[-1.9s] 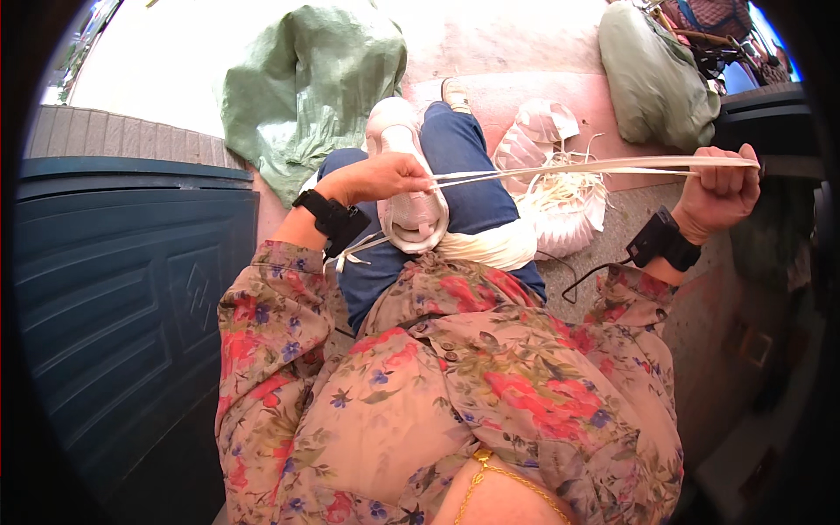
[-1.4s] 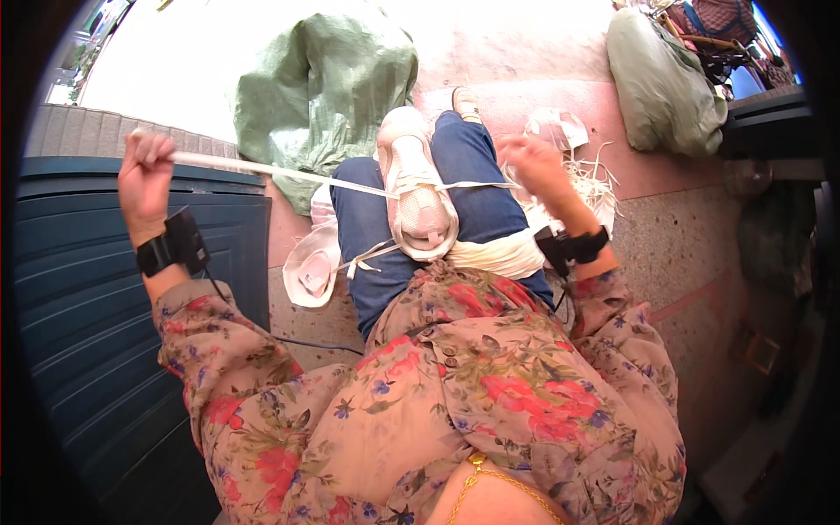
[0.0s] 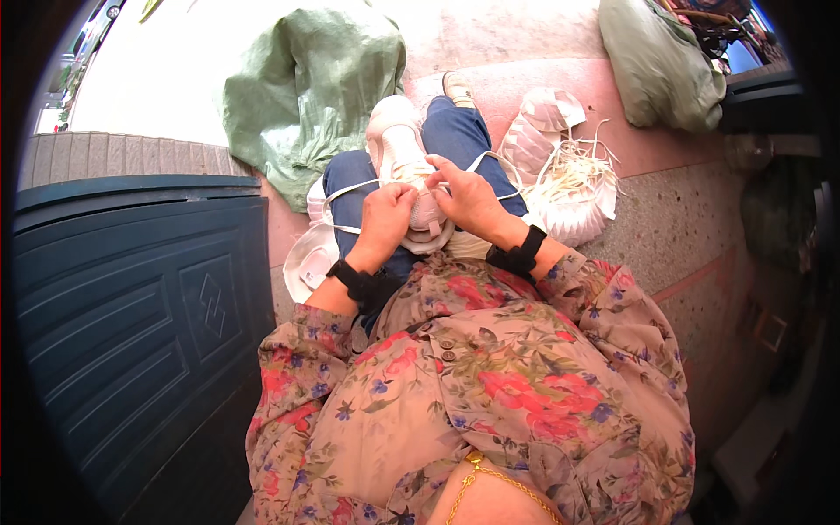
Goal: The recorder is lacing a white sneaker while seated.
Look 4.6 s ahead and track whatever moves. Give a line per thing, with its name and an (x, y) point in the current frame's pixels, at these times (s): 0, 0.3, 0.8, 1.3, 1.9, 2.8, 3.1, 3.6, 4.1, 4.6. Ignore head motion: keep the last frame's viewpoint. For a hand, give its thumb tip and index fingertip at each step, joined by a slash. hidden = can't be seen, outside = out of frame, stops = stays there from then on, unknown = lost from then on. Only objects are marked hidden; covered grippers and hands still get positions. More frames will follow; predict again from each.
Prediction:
white shoelace: (411, 181) (408, 178) (410, 157) (389, 165) (409, 179) (402, 186) (401, 193) (412, 186) (407, 178) (405, 182)
left hand: (413, 193)/(414, 195) (410, 190)/(402, 179) (399, 123)/(405, 124) (186, 61)/(202, 53) (389, 201)/(391, 188) (371, 194)/(367, 196) (222, 272)/(221, 279) (347, 208)/(349, 184) (400, 193)/(389, 207) (400, 209)/(388, 194)
right hand: (437, 190)/(430, 158) (433, 191)/(425, 165) (444, 124)/(437, 126) (434, 187)/(435, 185) (423, 185)/(425, 184) (418, 188)/(412, 182) (520, 112)/(521, 113) (483, 160)/(476, 142) (423, 167)/(425, 163) (426, 181)/(412, 169)

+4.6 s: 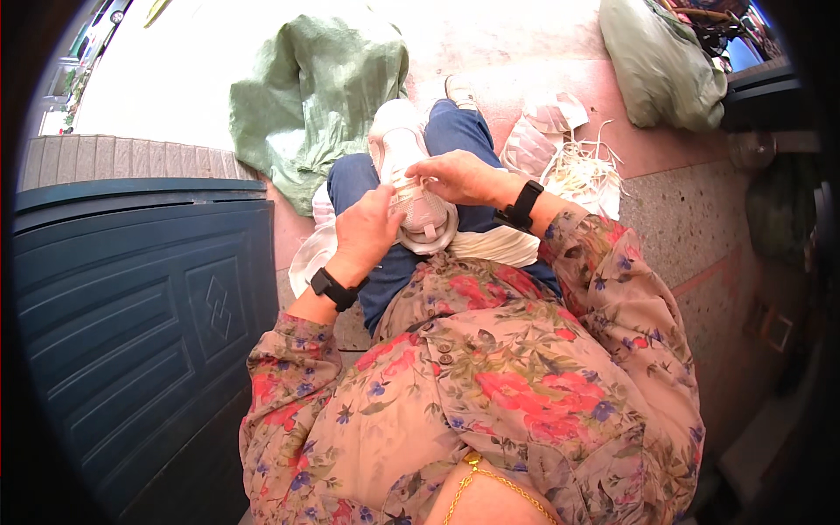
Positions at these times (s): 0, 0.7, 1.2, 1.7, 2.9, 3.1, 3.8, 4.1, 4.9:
white shoelace: (407, 185) (409, 194) (407, 186) (432, 182) (413, 190) (407, 192) (412, 190) (414, 187) (456, 168)
left hand: (402, 212)/(390, 197) (375, 213)/(373, 230) (297, 179)/(314, 187) (358, 200)/(346, 194) (372, 213)/(371, 209) (372, 214)/(370, 212) (389, 199)/(384, 202) (396, 212)/(388, 206) (446, 171)/(442, 142)
right hand: (428, 183)/(413, 172) (445, 169)/(428, 157) (491, 166)/(485, 152) (663, 110)/(655, 94) (453, 188)/(456, 189) (448, 195)/(450, 193) (445, 185)/(453, 186) (442, 201)/(454, 192) (443, 203)/(439, 194)

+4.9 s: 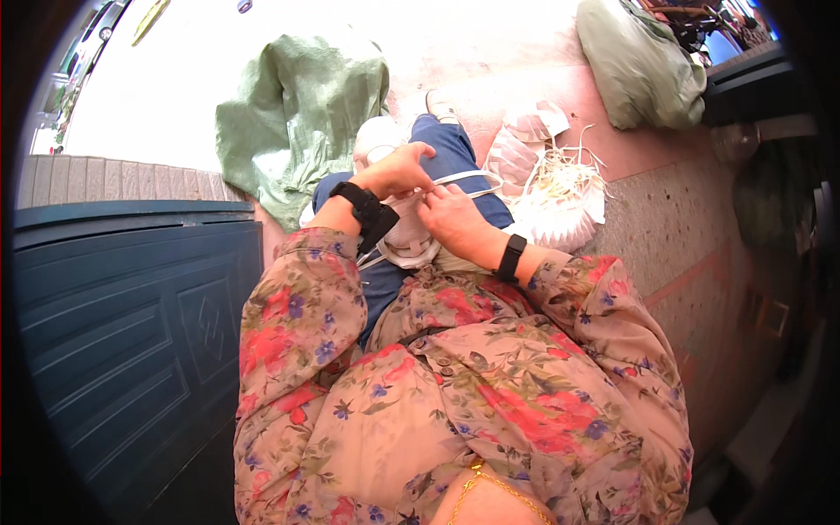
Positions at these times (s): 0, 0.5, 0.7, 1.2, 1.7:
white sneaker: (398, 193) (389, 178) (400, 196) stops
white shoelace: (444, 181) (418, 163) (436, 164) (424, 197) (386, 217)
left hand: (434, 185)/(429, 156) (413, 159)/(408, 145) (429, 177)/(424, 157) (375, 210)/(372, 203) (353, 246)/(356, 235)
right hand: (431, 216)/(427, 207) (394, 224)/(391, 220) (458, 120)/(461, 107) (524, 51)/(496, 69) (406, 243)/(415, 254)

